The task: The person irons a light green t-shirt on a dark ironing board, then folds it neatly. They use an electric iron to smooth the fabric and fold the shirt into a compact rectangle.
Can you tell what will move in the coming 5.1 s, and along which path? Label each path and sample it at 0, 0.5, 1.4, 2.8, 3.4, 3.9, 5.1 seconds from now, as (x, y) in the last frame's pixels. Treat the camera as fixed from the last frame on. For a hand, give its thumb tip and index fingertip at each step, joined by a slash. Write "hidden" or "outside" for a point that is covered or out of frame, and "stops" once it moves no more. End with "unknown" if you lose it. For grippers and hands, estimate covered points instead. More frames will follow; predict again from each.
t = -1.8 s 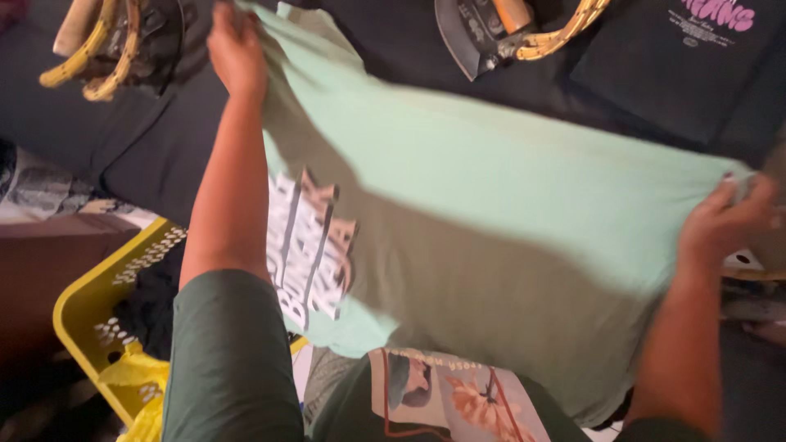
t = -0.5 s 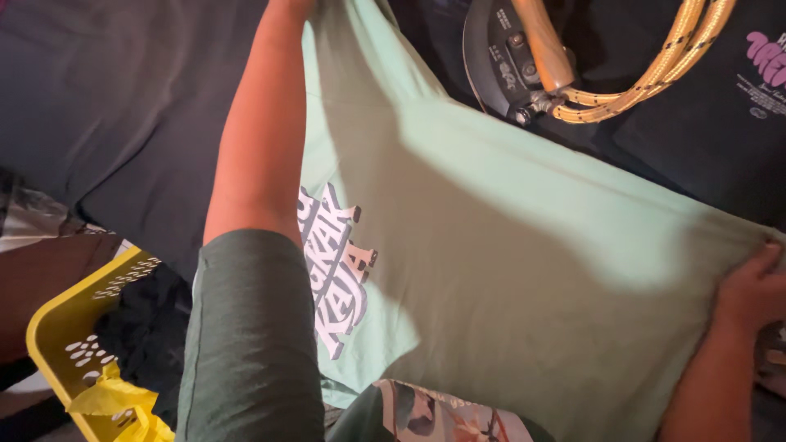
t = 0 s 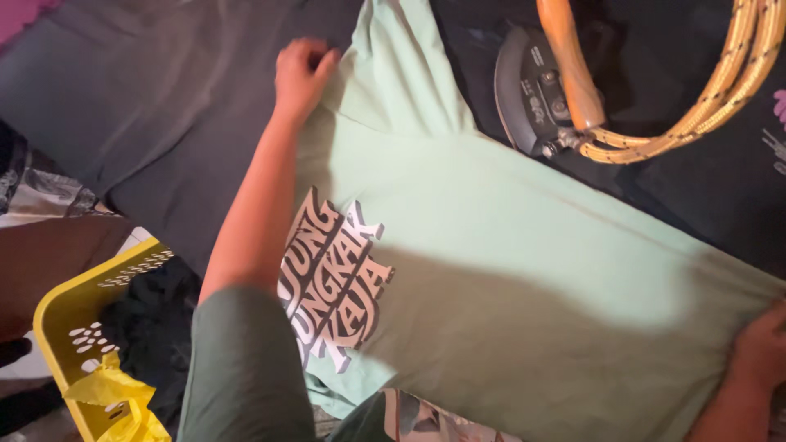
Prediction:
light green t-shirt: (485, 270) (504, 319) (492, 302) (497, 298) (491, 299) (469, 296) (462, 281)
iron with orange handle: (547, 86) (547, 86) (547, 86) (547, 86) (547, 86) (553, 112) (611, 331)
left hand: (337, 55)/(326, 50) (337, 110)/(322, 102) (526, 158)/(525, 148) (370, 286)/(348, 255) (274, 247)/(241, 229) (290, 222)/(269, 202) (485, 287)/(479, 247)

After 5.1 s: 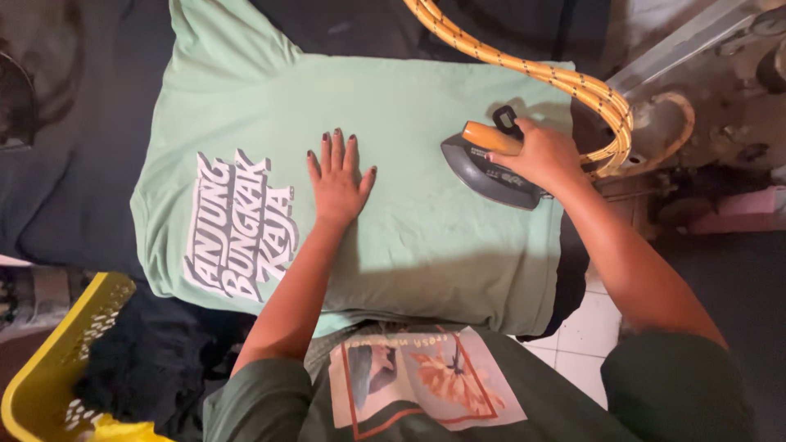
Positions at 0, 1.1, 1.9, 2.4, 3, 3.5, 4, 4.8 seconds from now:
light green t-shirt: (375, 196) (375, 196) (375, 196) (375, 196) (375, 196) (375, 196) (375, 196) (342, 186)
iron with orange handle: (494, 163) (439, 130) (273, 122) (279, 125) (424, 174) (392, 265) (486, 137) (463, 133)
left hand: (372, 173)/(350, 141) (233, 181)/(199, 164) (187, 193)/(163, 177) (182, 195)/(144, 175) (200, 199)/(174, 181) (267, 235)/(242, 218) (427, 300)/(433, 286) (544, 313)/(553, 299)
right hand: (491, 163)/(522, 128) (441, 117)/(459, 93) (238, 108)/(246, 89) (257, 109)/(263, 92) (418, 172)/(432, 152) (397, 268)/(403, 246) (489, 119)/(503, 106) (463, 117)/(479, 104)

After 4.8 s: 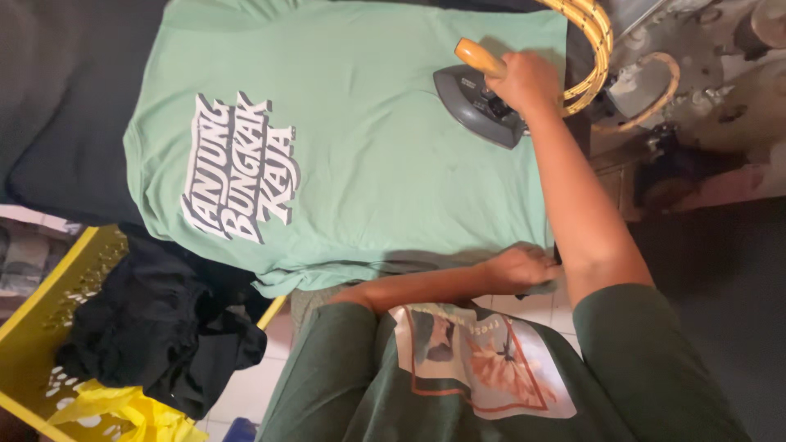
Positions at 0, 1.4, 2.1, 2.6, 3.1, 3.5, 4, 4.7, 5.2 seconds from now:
light green t-shirt: (350, 141) (383, 145) stops
iron with orange handle: (481, 98) (469, 154) (383, 11) outside (396, 6) stops
left hand: (545, 282)/(555, 269) (239, 176)/(209, 158) (221, 188)/(200, 172) (225, 191)/(205, 173) (230, 184)/(209, 168) (227, 188)/(207, 171) (224, 197)/(200, 181) (214, 213)/(187, 199) (486, 265)/(490, 233)
right hand: (488, 80)/(505, 67) (486, 151)/(502, 128) (403, 47)/outside outside outside (433, 99)/(437, 62) (467, 163)/(481, 130) (550, 229)/(569, 205) (555, 275)/(577, 253)

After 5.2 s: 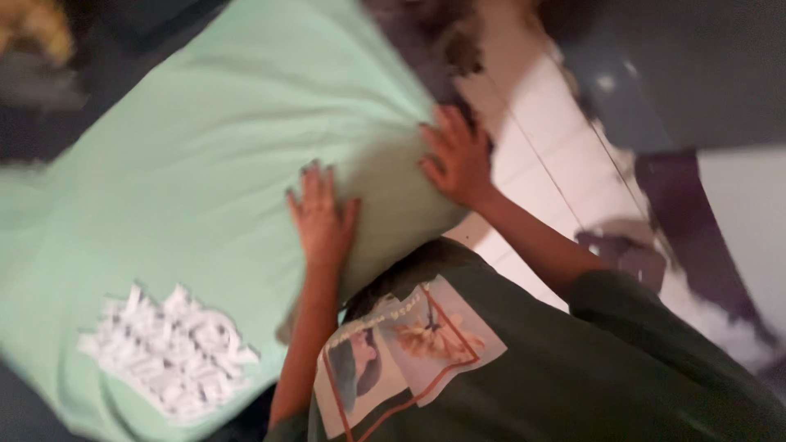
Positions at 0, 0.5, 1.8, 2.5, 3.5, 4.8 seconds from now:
left hand: (358, 208)/(335, 179) (412, 224)/(393, 197) (403, 193)/(379, 171) (331, 223)/(319, 198) (193, 273)/(163, 261) (193, 260)/(163, 248)
right hand: (424, 164)/(425, 129) (515, 191)/(518, 165) (538, 198)/(528, 204) (539, 164)/(544, 145) (348, 151)/(344, 114) (351, 130)/(346, 93)

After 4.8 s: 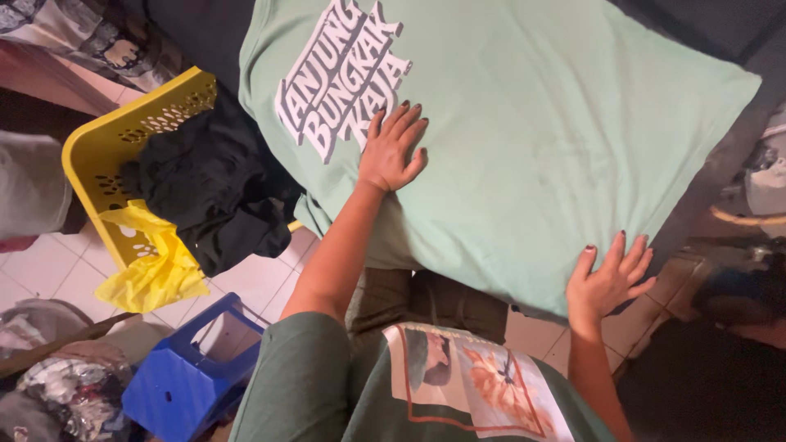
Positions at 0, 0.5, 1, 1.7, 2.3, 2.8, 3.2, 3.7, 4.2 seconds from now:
light green t-shirt: (485, 129) (485, 129) (485, 129) (485, 129) (485, 129) (485, 129) (485, 129) (461, 135) (448, 141)
left hand: (421, 152)/(422, 122) (422, 149)/(422, 123) (408, 188)/(404, 152) (395, 212)/(385, 174) (395, 210)/(385, 173) (317, 180)/(315, 163) (287, 177)/(281, 160) (233, 96)/(217, 86) (208, 51)/(195, 55)
right hand: (589, 249)/(619, 234) (594, 243)/(619, 232) (598, 238)/(619, 228) (597, 238)/(619, 226) (598, 240)/(618, 229) (597, 241)/(616, 230) (596, 248)/(612, 238) (612, 279)/(625, 277) (621, 277)/(624, 283)

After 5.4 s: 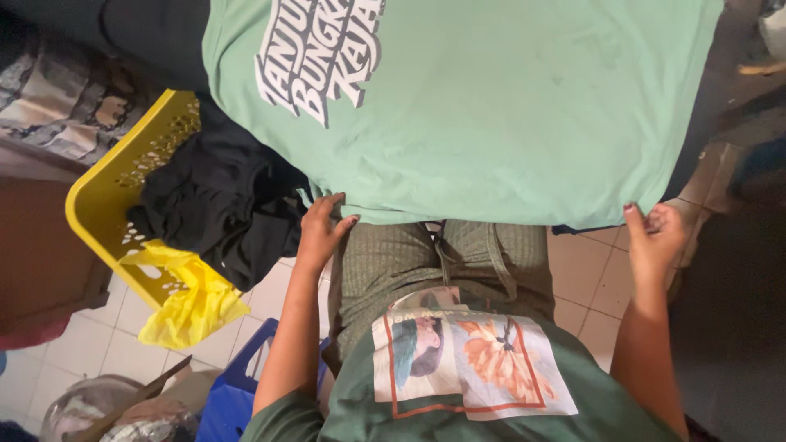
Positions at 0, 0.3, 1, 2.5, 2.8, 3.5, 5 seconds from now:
light green t-shirt: (461, 86) (459, 85) (457, 93) (467, 78) (461, 47) (437, 46) (463, 46)
left hand: (355, 219)/(341, 195) (334, 217)/(332, 198) (331, 208)/(315, 196) (202, 18)/outside outside (423, 156)/(439, 123) (231, 111)/(219, 113)
right hand: (630, 204)/(643, 206) (583, 230)/(587, 220) (630, 220)/(629, 209) (723, 145)/(700, 139) (704, 113)/(690, 101) (654, 167)/(663, 171) (691, 172)/(689, 169)

